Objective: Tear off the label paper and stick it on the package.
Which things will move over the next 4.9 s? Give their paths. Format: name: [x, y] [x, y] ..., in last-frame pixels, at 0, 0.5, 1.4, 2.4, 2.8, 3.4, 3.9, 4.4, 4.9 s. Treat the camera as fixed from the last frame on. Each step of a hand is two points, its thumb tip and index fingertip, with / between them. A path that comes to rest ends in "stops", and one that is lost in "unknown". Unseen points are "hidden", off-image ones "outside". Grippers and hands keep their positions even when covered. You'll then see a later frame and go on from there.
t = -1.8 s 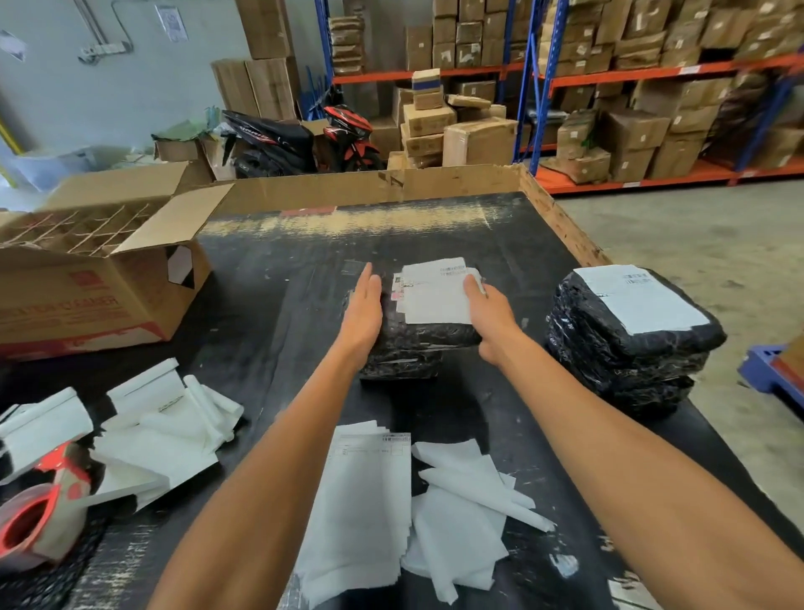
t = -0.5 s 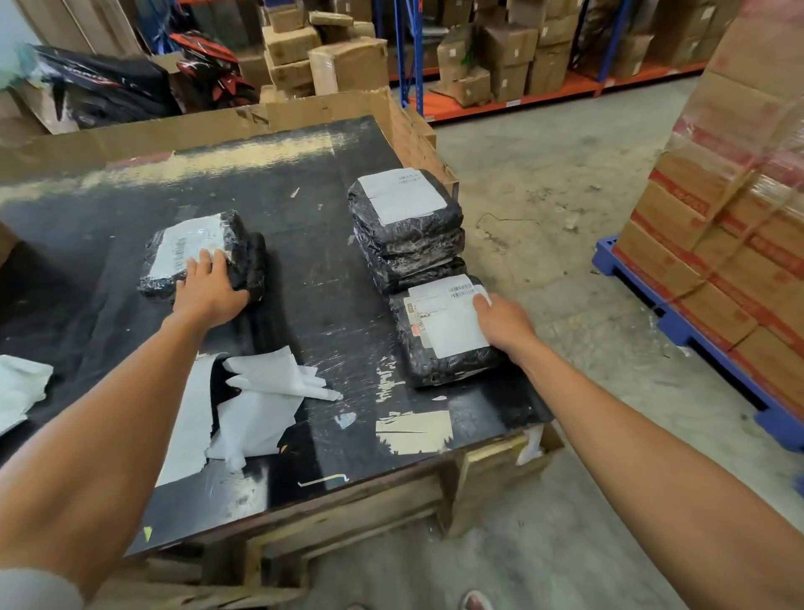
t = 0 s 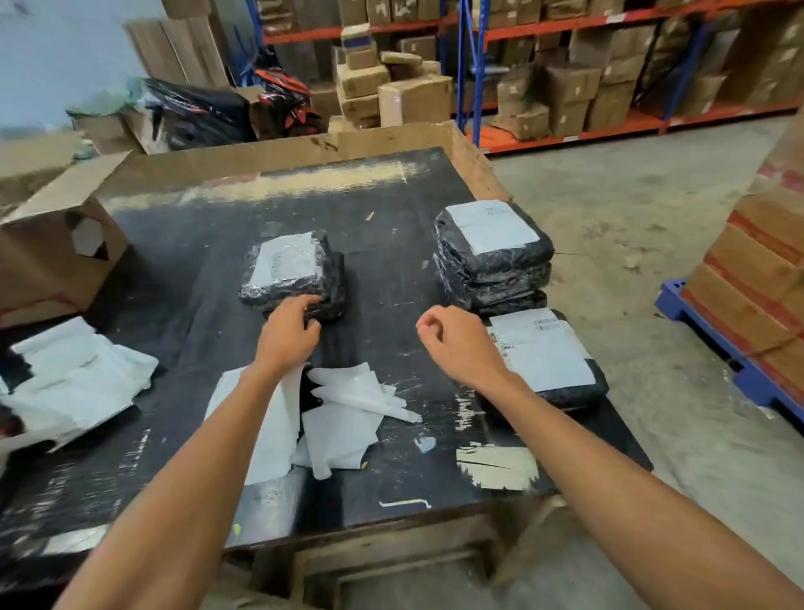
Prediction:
white shipping label: hidden [282, 412] [334, 338] [356, 343] [345, 332] [344, 335] [342, 343] [340, 347] [376, 327]
left hand: [310, 325]/[318, 303] [260, 377]/[272, 366] [322, 315]/[331, 316] [359, 321]/[362, 316] [347, 310]/[351, 307] [347, 315]/[352, 310] [345, 322]/[349, 316] [350, 330]/[359, 322] [364, 296]/[366, 296]
right hand: [425, 325]/[421, 334] [278, 375]/[290, 379] [352, 320]/[353, 315] [385, 298]/[379, 295] [385, 305]/[379, 307] [384, 306]/[379, 309] [381, 315]/[375, 317] [378, 319]/[368, 323] [377, 304]/[372, 310]

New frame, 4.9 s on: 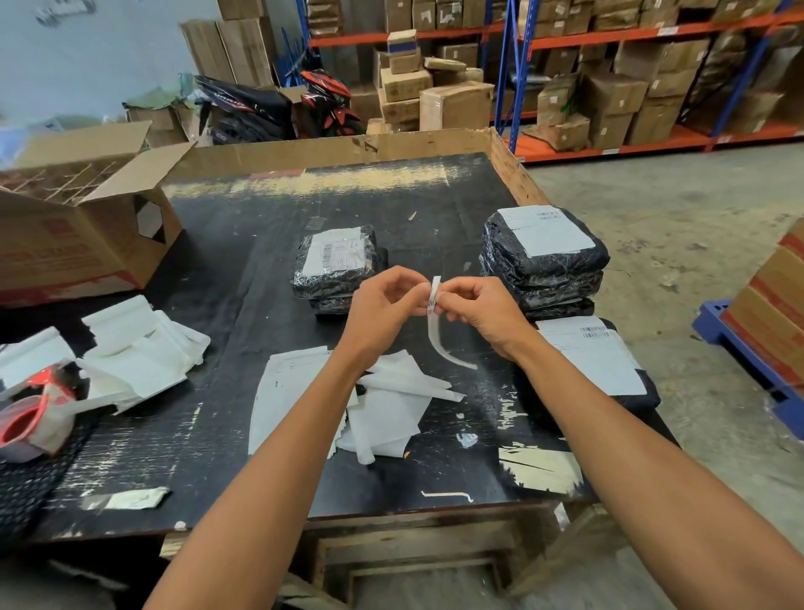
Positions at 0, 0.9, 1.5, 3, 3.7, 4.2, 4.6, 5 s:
white shipping label: [435, 322] [447, 312] [449, 290] [343, 259] [369, 270] [418, 260] [421, 272] [369, 240]
translucent label backing sheet: hidden hidden hidden [440, 328] [436, 405] stops
left hand: [427, 290]/[428, 290] [427, 287]/[430, 286] [413, 280]/[416, 277] [302, 261]/[295, 255] [341, 267]/[338, 265] [399, 263]/[394, 256] [396, 271]/[402, 275] [340, 233]/[348, 234]
right hand: [437, 300]/[432, 305] [433, 283]/[431, 289] [446, 285]/[451, 294] [488, 333]/[472, 320] [450, 331]/[436, 312] [445, 279]/[441, 275] [438, 267]/[431, 256] [391, 227]/[390, 237]

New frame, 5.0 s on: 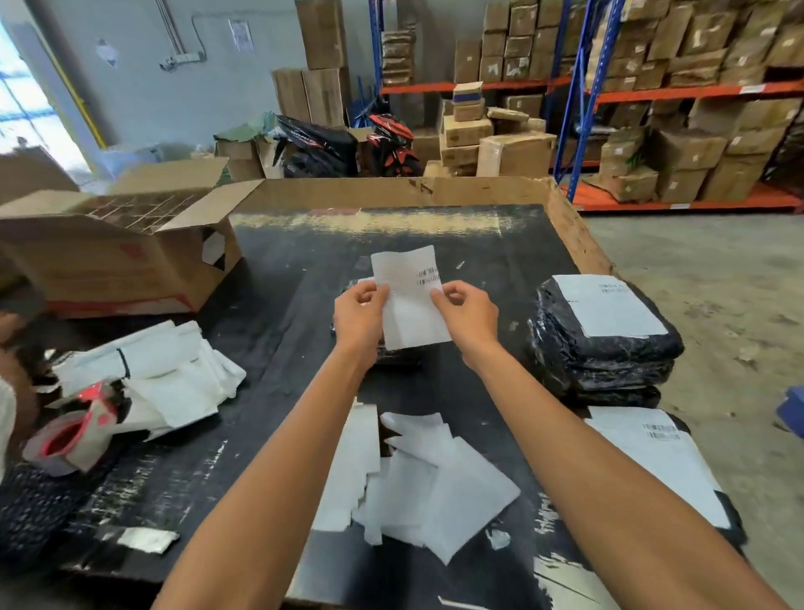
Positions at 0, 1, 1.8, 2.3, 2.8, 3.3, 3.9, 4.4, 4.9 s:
black plastic-wrapped package: [383, 321] [383, 321] [383, 321] [383, 321] [382, 308] [434, 311] [540, 443] [648, 449] [650, 460]
white shipping label: [411, 297] [377, 292] [384, 300] [380, 301] [386, 301] [438, 304] [542, 426] [649, 431] [642, 441]
left hand: [383, 287]/[391, 288] [352, 289]/[338, 280] [369, 285]/[373, 273] [369, 287]/[368, 274] [359, 296]/[363, 280] [386, 309]/[408, 314] [411, 375]/[399, 330] [412, 375]/[397, 339] [422, 375]/[415, 361]
right hand: [435, 286]/[433, 295] [400, 290]/[412, 288] [396, 285]/[390, 278] [376, 301]/[400, 282] [390, 296]/[402, 306] [460, 296]/[464, 302] [574, 399]/[553, 409] [680, 415]/[664, 412] [663, 399]/[666, 376]

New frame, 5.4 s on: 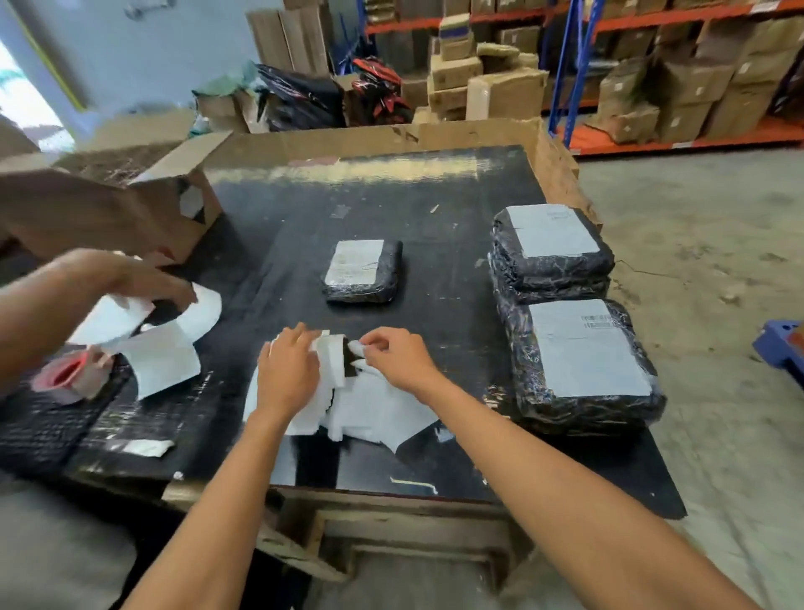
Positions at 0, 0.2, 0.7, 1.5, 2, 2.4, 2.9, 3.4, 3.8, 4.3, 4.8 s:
white shipping label: [314, 371] [315, 373] [325, 360] [391, 334] [394, 333] [388, 333] [391, 334] [442, 328] [433, 297] [430, 290] [373, 260]
left hand: [307, 356]/[317, 336] [312, 368]/[313, 350] [302, 361]/[304, 352] [399, 314]/[395, 302] [404, 311]/[404, 303] [399, 314]/[396, 306] [403, 316]/[402, 301] [422, 284]/[413, 283] [403, 281]/[408, 279] [398, 276]/[402, 273] [342, 256]/[337, 254]
right hand: [371, 349]/[363, 349] [339, 349]/[350, 369] [349, 342]/[358, 345] [421, 316]/[423, 310] [439, 306]/[434, 311] [430, 308]/[426, 315] [425, 309]/[421, 318] [419, 292]/[411, 300] [437, 292]/[432, 301] [447, 276]/[449, 288] [481, 334]/[460, 321]

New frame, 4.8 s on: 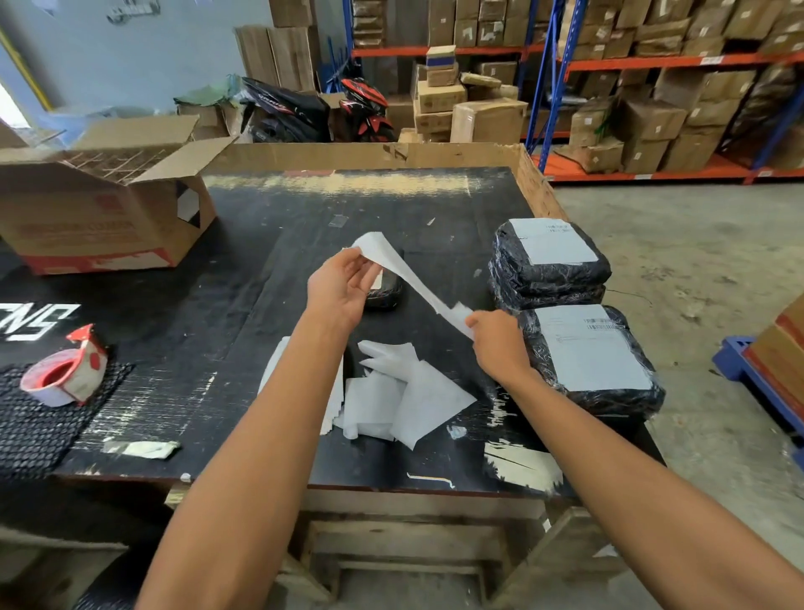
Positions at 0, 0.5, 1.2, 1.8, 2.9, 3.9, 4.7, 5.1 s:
black plastic-wrapped package: [381, 287] [381, 287] [381, 287] [381, 287] [381, 287] [381, 287] [393, 289] [432, 246]
white shipping label: [392, 262] [360, 247] [445, 291] [406, 279] [362, 264] [367, 272] [390, 285] [428, 241]
translucent label backing sheet: [455, 317] [417, 367] [448, 368] stops
left hand: [366, 255]/[361, 253] [335, 239]/[333, 240] [415, 260]/[415, 259] [380, 280]/[383, 278] [333, 266]/[335, 267] [359, 256]/[356, 245] [363, 275]/[363, 261] [401, 320]/[396, 320]
right hand: [491, 335]/[470, 323] [464, 356]/[441, 367] [470, 282]/[458, 269] [428, 276]/[426, 272] [384, 263]/[395, 257] [379, 254]/[382, 244] [401, 260]/[418, 277] [454, 211]/[486, 221]

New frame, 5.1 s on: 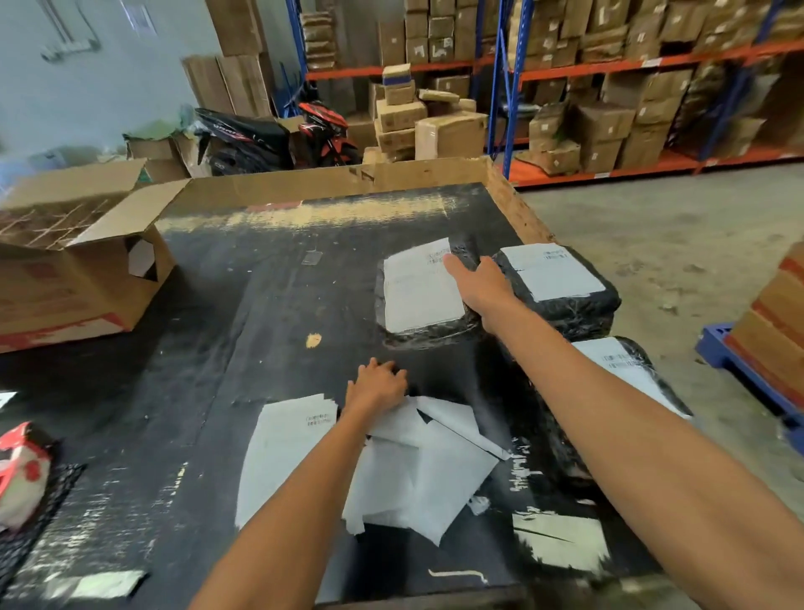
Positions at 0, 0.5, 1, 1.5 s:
black plastic-wrapped package: [427, 292] [628, 378] [634, 384] [622, 379]
white shipping label: [421, 285] [601, 356] [606, 367] [596, 363]
left hand: [398, 371]/[392, 369] [418, 393]/[394, 368] [416, 396]/[396, 371] [409, 388]/[401, 379]
right hand: [448, 252]/[481, 256] [637, 322]/[626, 318] [644, 338]/[631, 357] [642, 332]/[639, 361]

